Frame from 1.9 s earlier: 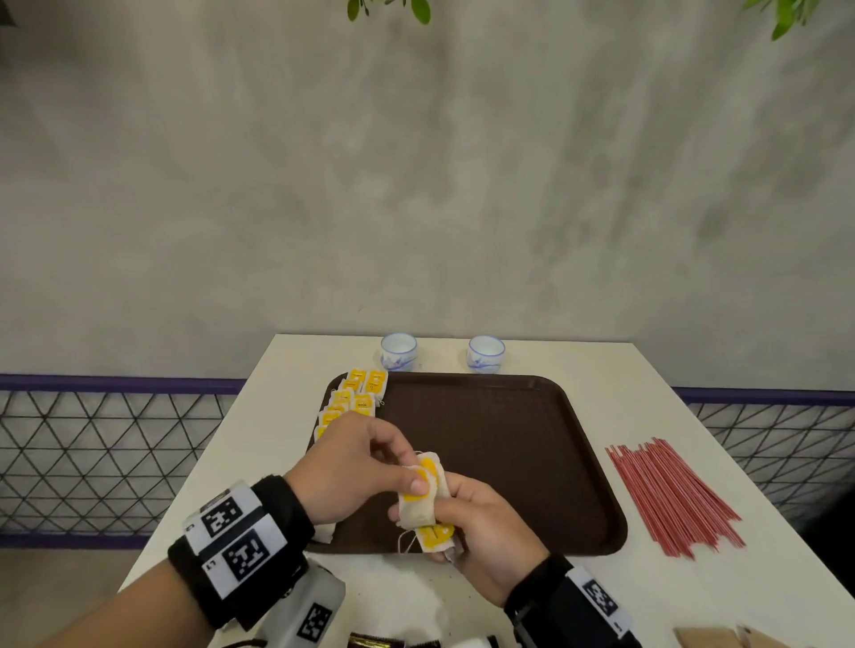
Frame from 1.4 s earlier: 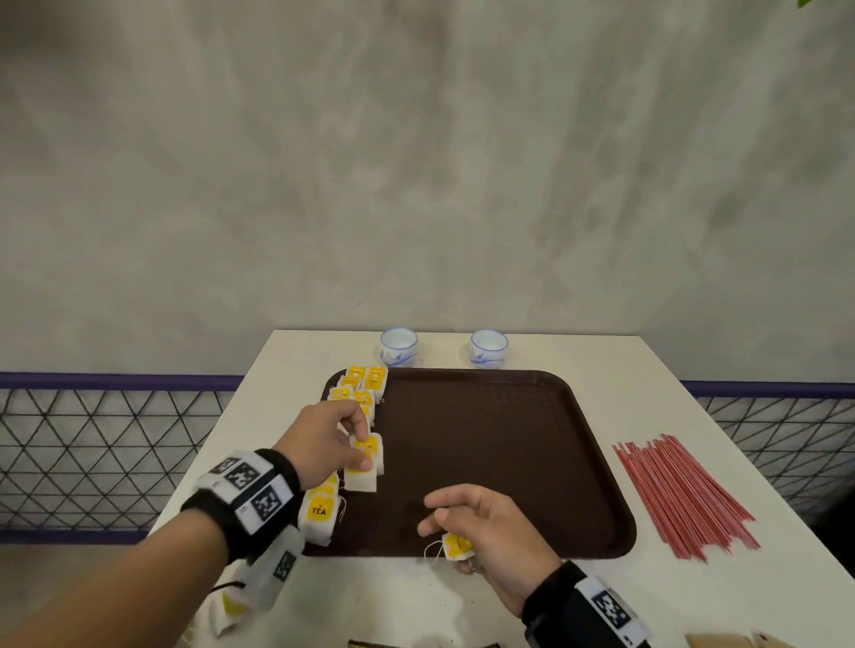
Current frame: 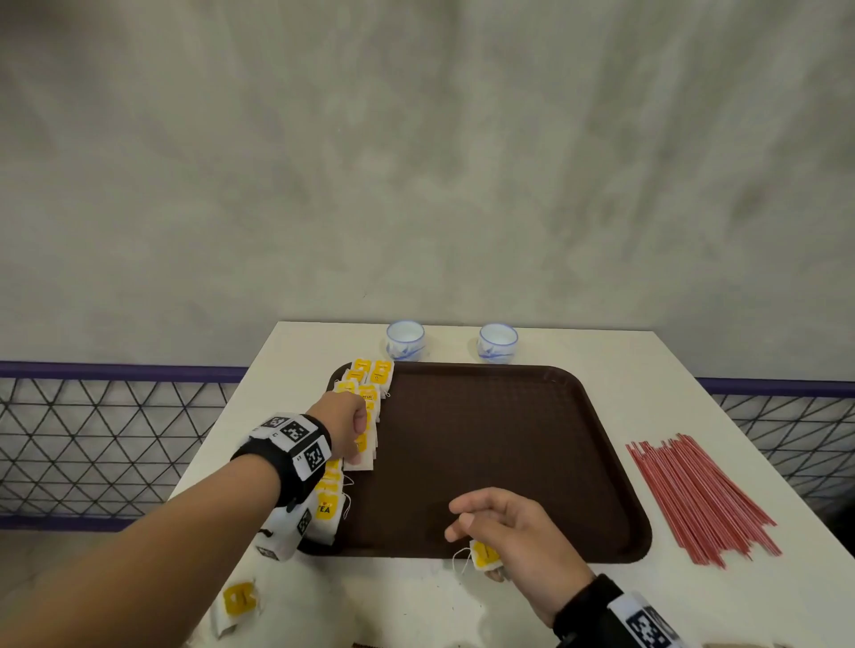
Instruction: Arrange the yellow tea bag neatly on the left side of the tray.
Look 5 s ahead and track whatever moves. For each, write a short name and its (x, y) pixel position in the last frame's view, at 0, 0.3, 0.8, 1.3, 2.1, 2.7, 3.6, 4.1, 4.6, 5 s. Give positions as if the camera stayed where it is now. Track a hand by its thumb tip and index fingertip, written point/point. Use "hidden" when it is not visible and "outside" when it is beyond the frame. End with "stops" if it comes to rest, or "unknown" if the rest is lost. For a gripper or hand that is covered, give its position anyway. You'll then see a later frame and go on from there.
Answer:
yellow-tagged tea bag: (485, 554) (488, 555) (455, 529) (431, 546) (430, 558) (444, 574) (399, 522) (360, 483) (358, 475) (348, 491)
yellow-tagged tea bag: hidden hidden outside outside (368, 623) (454, 507) (408, 486) (369, 462) (362, 453) hidden
left hand: (358, 457)/(361, 430) (360, 459)/(363, 433) (259, 565)/(248, 537) outside outside/(372, 632) (437, 572)/(451, 533) (403, 513)/(398, 459) (370, 477)/(363, 438) (362, 456)/(348, 409) (206, 588)/(202, 563)
right hand: (462, 510)/(447, 504) (464, 512)/(449, 506) (458, 527)/(428, 484) (420, 541)/(426, 539) (434, 540)/(413, 532) (446, 529)/(458, 508) (427, 532)/(436, 472) (474, 527)/(476, 489) (484, 532)/(481, 499) (432, 533)/(428, 499)

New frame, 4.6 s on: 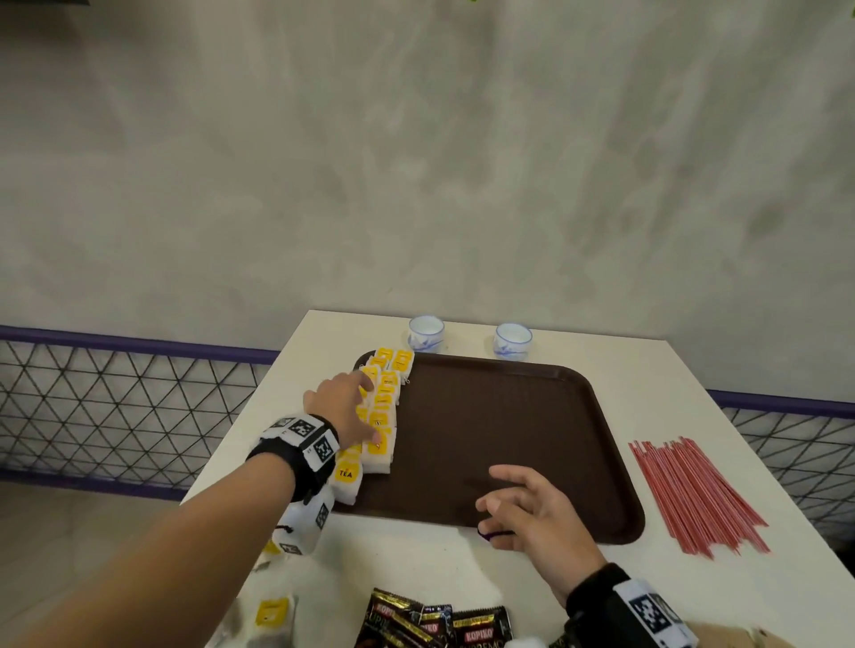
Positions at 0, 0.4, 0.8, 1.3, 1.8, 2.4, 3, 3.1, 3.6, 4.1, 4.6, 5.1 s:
yellow-tagged tea bag: (202, 554) (202, 554) (202, 554) (202, 568) (198, 531) (377, 470) (431, 491) (433, 491) (384, 453) (374, 477) (376, 469) (375, 480)
yellow-tagged tea bag: (272, 619) (272, 619) (272, 619) (277, 619) (361, 505) (412, 471) (466, 473) (469, 474) (482, 462) (495, 468) stops
left hand: (383, 432)/(372, 389) (249, 526)/(245, 505) (209, 598)/(225, 528) (208, 575)/(211, 575) (209, 544)/(201, 550) (402, 487)/(414, 455) (436, 490)/(434, 444) (440, 491)/(435, 437) (388, 444)/(374, 432) (380, 472)/(376, 456) (379, 464)/(378, 445) (383, 502)/(380, 458)
right hand: (489, 501)/(488, 473) (443, 495)/(441, 467) (315, 594)/(314, 553) (286, 631)/(258, 631) (360, 521)/(353, 499) (431, 466)/(399, 459) (449, 494)/(434, 466) (450, 497)/(437, 467) (476, 483)/(469, 457) (493, 483)/(487, 465) (499, 488)/(496, 469) (494, 487)/(489, 471)

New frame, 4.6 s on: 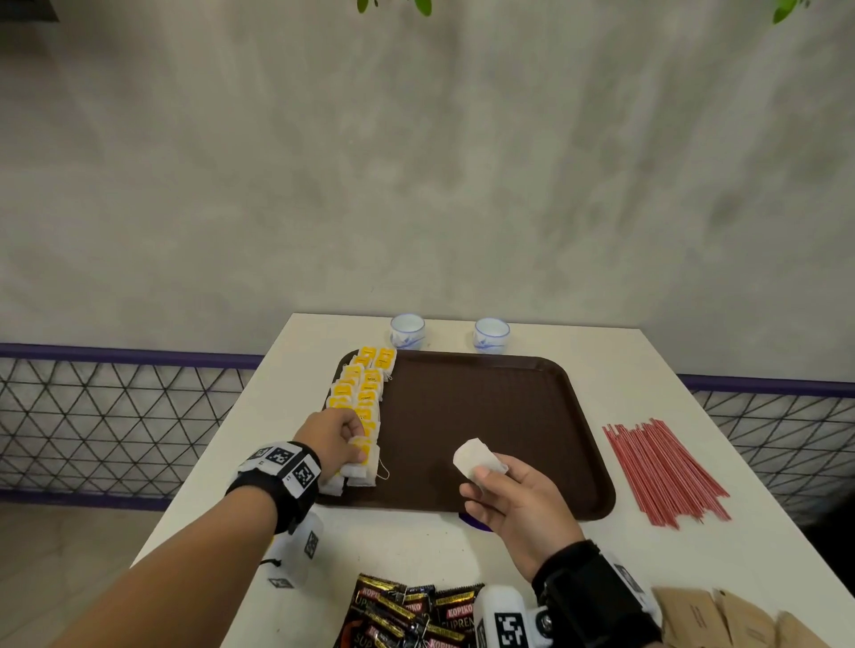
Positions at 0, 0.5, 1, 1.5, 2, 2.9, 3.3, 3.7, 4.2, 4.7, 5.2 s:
yellow-tagged tea bag: (477, 460) (472, 459) (472, 461) (472, 463) (455, 459) (374, 466) (386, 464) (382, 491) (364, 506) (326, 529) (358, 514)
yellow-tagged tea bag: (253, 544) (253, 544) (253, 544) (253, 544) (253, 544) (253, 544) (253, 544) (253, 544) (255, 531) (334, 496) (369, 485)
left hand: (364, 457)/(361, 439) (368, 492)/(364, 451) (358, 472)/(361, 449) (358, 481)/(363, 449) (346, 439)/(339, 430) (398, 445)/(396, 469) (235, 533)/(241, 521) (258, 553)/(253, 496) (284, 504)/(266, 501) (348, 468)/(349, 477) (187, 644)/(221, 570)
right hand: (474, 471)/(472, 454) (470, 471)/(465, 456) (469, 475)/(465, 458) (469, 475)/(465, 458) (462, 467)/(452, 451) (382, 456)/(380, 445) (397, 453)/(399, 458) (391, 478)/(385, 464) (376, 490)/(354, 493) (329, 502)/(322, 485) (361, 493)/(361, 468)

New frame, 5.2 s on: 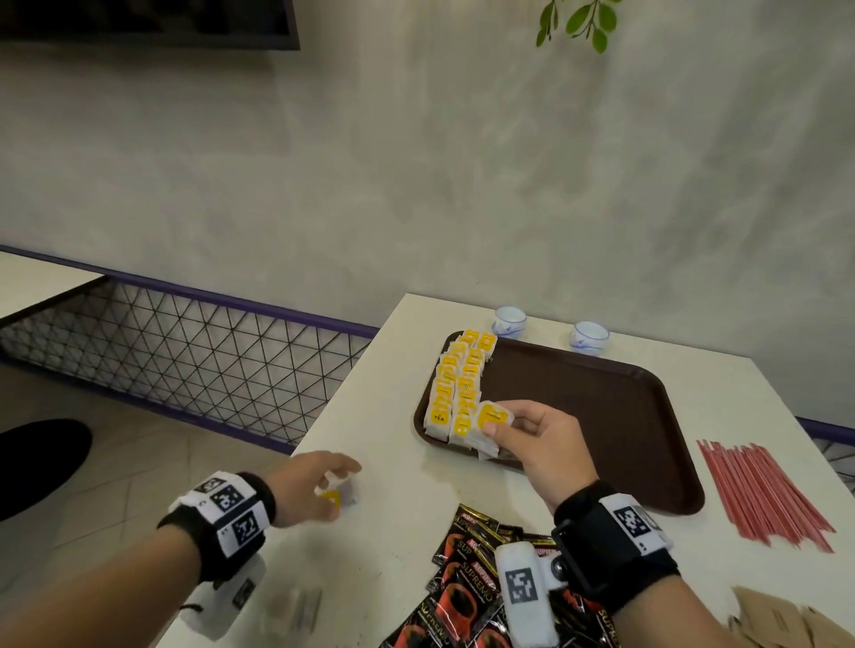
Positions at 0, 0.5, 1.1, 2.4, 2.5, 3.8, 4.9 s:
yellow-tagged tea bag: (485, 438) (483, 446) (504, 420) (520, 401) (522, 398) (499, 341) (504, 339)
yellow-tagged tea bag: (493, 421) (490, 428) (508, 403) (518, 410) (521, 405) (500, 346) (502, 347)
yellow-tagged tea bag: (337, 494) (338, 498) (436, 405) (515, 432) (515, 424) (498, 354) (497, 359)
left hand: (336, 512)/(360, 469) (335, 495)/(350, 485) (441, 425)/(443, 371) (522, 422)/(526, 393) (524, 414)/(529, 390) (500, 350)/(499, 334) (503, 361)/(503, 344)
right hand: (485, 426)/(486, 408) (485, 435)/(485, 416) (502, 417)/(521, 368) (522, 415)/(533, 385) (522, 415)/(535, 384) (559, 418)/(564, 399) (558, 423)/(558, 411)

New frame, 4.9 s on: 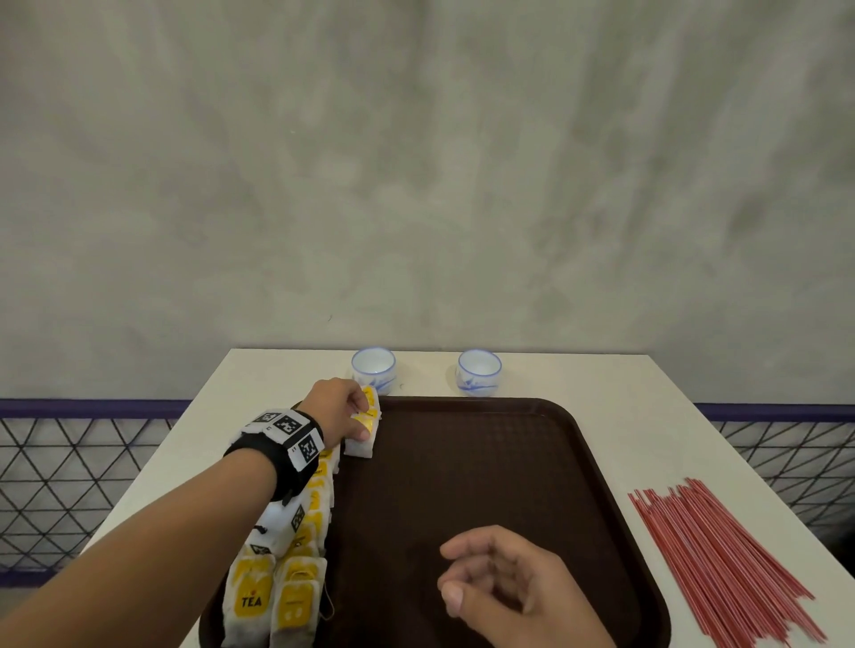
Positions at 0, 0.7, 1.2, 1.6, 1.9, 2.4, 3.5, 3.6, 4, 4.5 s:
yellow-tagged tea bag: hidden hidden hidden outside outside outside (384, 545) (380, 541) (344, 464) (357, 463)
left hand: (367, 439)/(363, 412) (359, 416)/(354, 390) (295, 383)/(301, 374) outside outside outside (383, 507)/(375, 489) (394, 526)/(388, 494) (338, 462)/(342, 452) (361, 456)/(362, 447)
right hand: (442, 590)/(440, 561) (453, 602)/(449, 571) (434, 602)/(430, 572) outside outside outside (376, 531)/(369, 510) (378, 531)/(374, 499) (415, 537)/(416, 489) (427, 551)/(426, 513)

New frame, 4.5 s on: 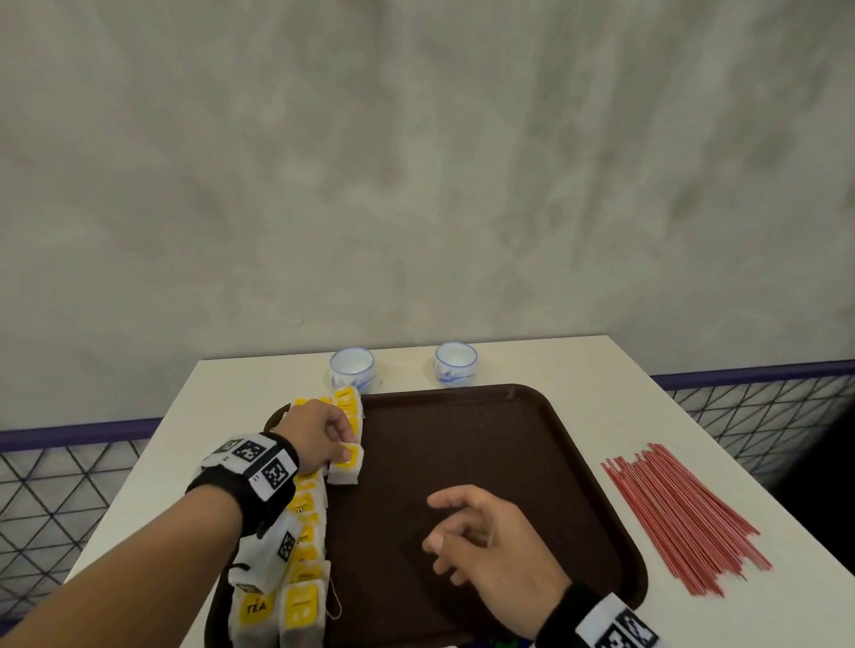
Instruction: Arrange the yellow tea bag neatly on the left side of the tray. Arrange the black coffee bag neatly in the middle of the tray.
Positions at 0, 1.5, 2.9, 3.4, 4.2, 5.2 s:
left hand: (350, 455)/(351, 446) (346, 459)/(344, 443) (325, 465)/(309, 451) outside outside outside
right hand: (428, 536)/(424, 501) (429, 562)/(421, 539) (447, 567)/(439, 544) outside outside outside

